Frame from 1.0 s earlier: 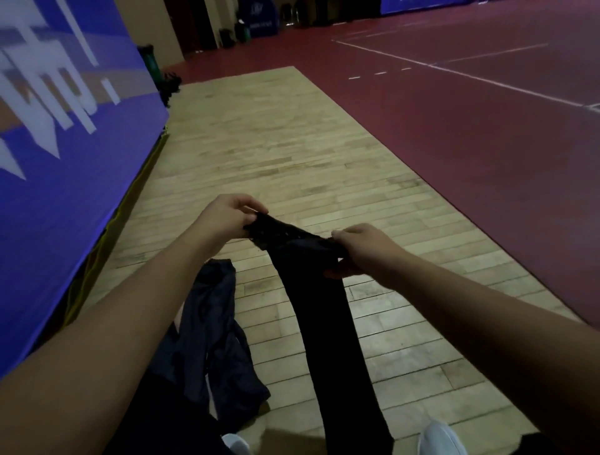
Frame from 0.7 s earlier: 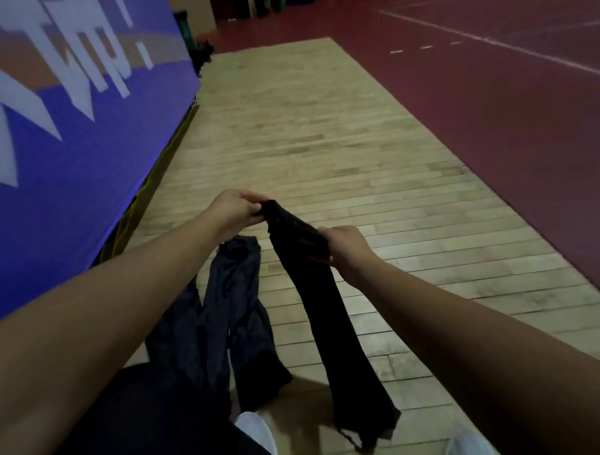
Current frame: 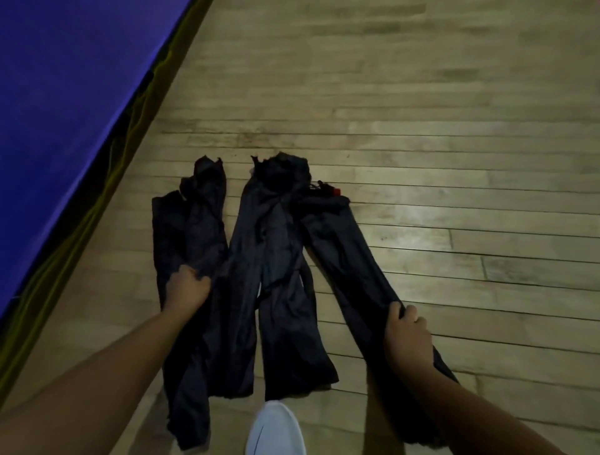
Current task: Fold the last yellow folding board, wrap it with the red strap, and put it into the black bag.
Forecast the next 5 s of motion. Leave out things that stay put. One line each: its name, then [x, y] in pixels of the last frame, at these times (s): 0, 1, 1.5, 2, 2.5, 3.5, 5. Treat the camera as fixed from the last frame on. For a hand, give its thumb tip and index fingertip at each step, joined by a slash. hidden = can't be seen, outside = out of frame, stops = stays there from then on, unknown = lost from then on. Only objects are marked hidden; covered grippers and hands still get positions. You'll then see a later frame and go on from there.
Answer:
bunch of black fabric sleeves: [239, 286] [277, 275] [296, 281] [338, 266] [419, 12] hidden hidden
left hand: [204, 280]/[191, 281] [258, 273]/[243, 263] [280, 306]/[275, 274] [328, 270]/[323, 248] outside unknown
right hand: [388, 326]/[397, 303] [297, 267]/[298, 280] [316, 282]/[327, 283] [347, 277]/[359, 263] outside unknown

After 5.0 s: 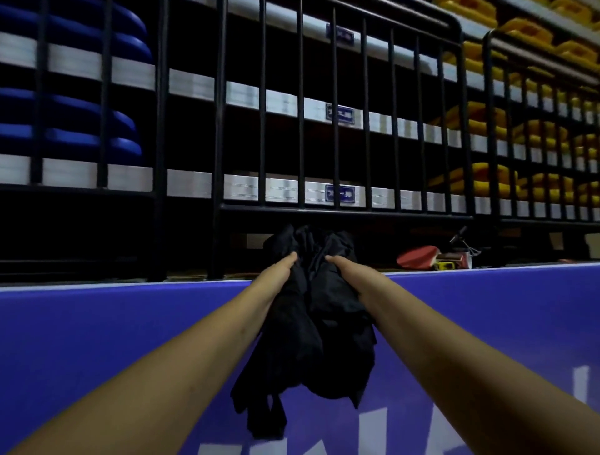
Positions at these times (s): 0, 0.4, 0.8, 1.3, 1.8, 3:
bunch of black fabric sleeves: [309, 314] [309, 286] [309, 281] [308, 273] [312, 273] [307, 264]
left hand: [301, 256]/[302, 272] [297, 239]/[295, 247] unknown
right hand: [322, 258]/[320, 273] [320, 236]/[316, 240] unknown

